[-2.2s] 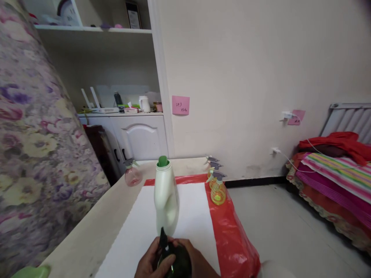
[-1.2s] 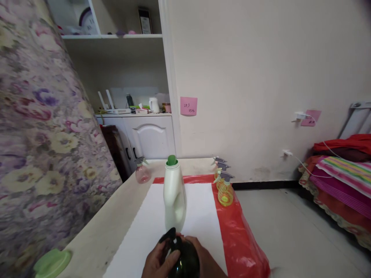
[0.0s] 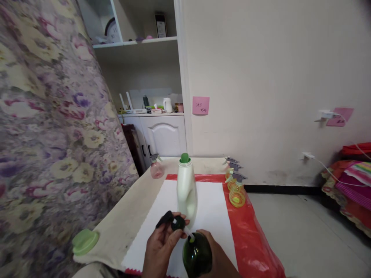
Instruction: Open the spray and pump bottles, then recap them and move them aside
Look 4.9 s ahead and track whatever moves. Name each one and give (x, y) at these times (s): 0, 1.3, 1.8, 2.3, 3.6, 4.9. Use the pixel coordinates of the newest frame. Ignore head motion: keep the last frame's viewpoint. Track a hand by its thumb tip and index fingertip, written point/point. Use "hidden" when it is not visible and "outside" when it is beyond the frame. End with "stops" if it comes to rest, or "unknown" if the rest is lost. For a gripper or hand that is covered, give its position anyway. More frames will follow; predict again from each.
dark green bottle: (197, 256) (202, 250) (206, 234) (209, 219) (192, 158) (191, 154)
black pump head: (173, 222) (145, 200) (160, 213) (157, 216) stops
left hand: (179, 225)/(176, 213) (148, 205)/(148, 197) (155, 216)/(160, 215) (153, 218)/(159, 209) (152, 219)/(163, 210) (153, 221)/(163, 210)
right hand: outside/(194, 238) (203, 274)/(200, 229) unknown

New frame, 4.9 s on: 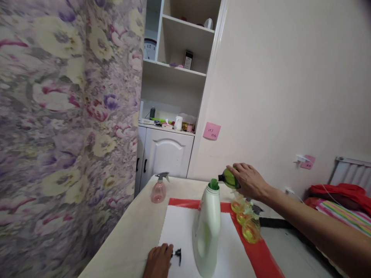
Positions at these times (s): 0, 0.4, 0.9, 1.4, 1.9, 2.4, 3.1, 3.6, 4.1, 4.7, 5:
dark green bottle: (231, 178) (232, 176) (232, 175) (231, 175) (228, 176) (223, 176) (223, 172) (223, 173) (222, 182) (233, 239) (240, 274)
black pump head: (177, 255) (177, 255) (177, 255) (177, 255) (177, 255) (177, 255) (177, 255) (177, 255) (177, 255) (179, 249) (187, 232)
left hand: (163, 263)/(173, 246) (163, 264)/(173, 247) (163, 264)/(174, 247) (164, 265)/(173, 248) (164, 264)/(173, 247) (164, 264)/(173, 248) (165, 265)/(175, 246) (165, 264)/(175, 246) (166, 261)/(175, 252) (169, 257)/(176, 247) (187, 239)/(183, 230)
right hand: (241, 185)/(227, 169) (242, 182)/(229, 167) (243, 181)/(228, 167) (242, 180)/(227, 167) (238, 177)/(224, 168) (231, 176)/(218, 170) (226, 182)/(211, 176) (226, 184)/(211, 178) (229, 184)/(214, 177) unknown

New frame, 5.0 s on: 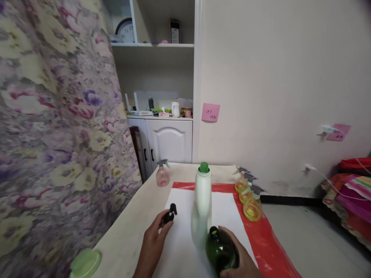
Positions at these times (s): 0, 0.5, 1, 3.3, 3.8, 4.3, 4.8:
dark green bottle: (221, 251) (224, 266) (225, 267) hidden hidden (224, 271) (226, 272)
black pump head: (170, 214) (190, 211) (216, 246) (215, 236) stops
left hand: (172, 220)/(170, 211) (197, 218)/(191, 208) (225, 255)/(217, 241) (220, 250)/(215, 240) stops
right hand: outside/(217, 229) outside/(222, 238) outside/(224, 238) unknown

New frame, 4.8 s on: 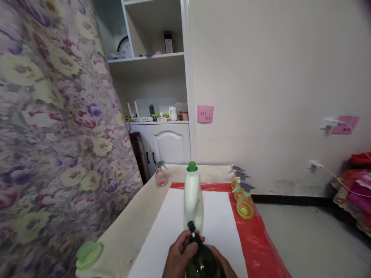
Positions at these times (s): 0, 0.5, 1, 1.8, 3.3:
left hand: (196, 243)/(197, 233) (198, 248)/(200, 238) (195, 243)/(195, 232) (198, 243)/(197, 234) (198, 250)/(200, 241)
right hand: outside/(197, 249) (205, 265)/(196, 256) unknown

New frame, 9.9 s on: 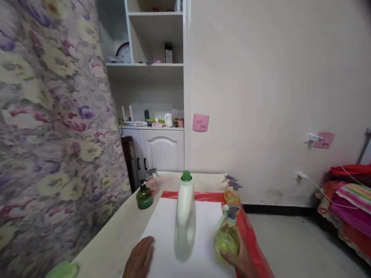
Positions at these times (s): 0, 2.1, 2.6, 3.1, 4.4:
yellow spray bottle: (227, 242) hidden hidden outside outside
grey and green spray head: (230, 212) (191, 255) (192, 255) (191, 252) (184, 232)
left hand: (151, 250)/(153, 242) outside/(195, 270) outside/(198, 269) (198, 277)/(198, 261) (197, 250)/(194, 239)

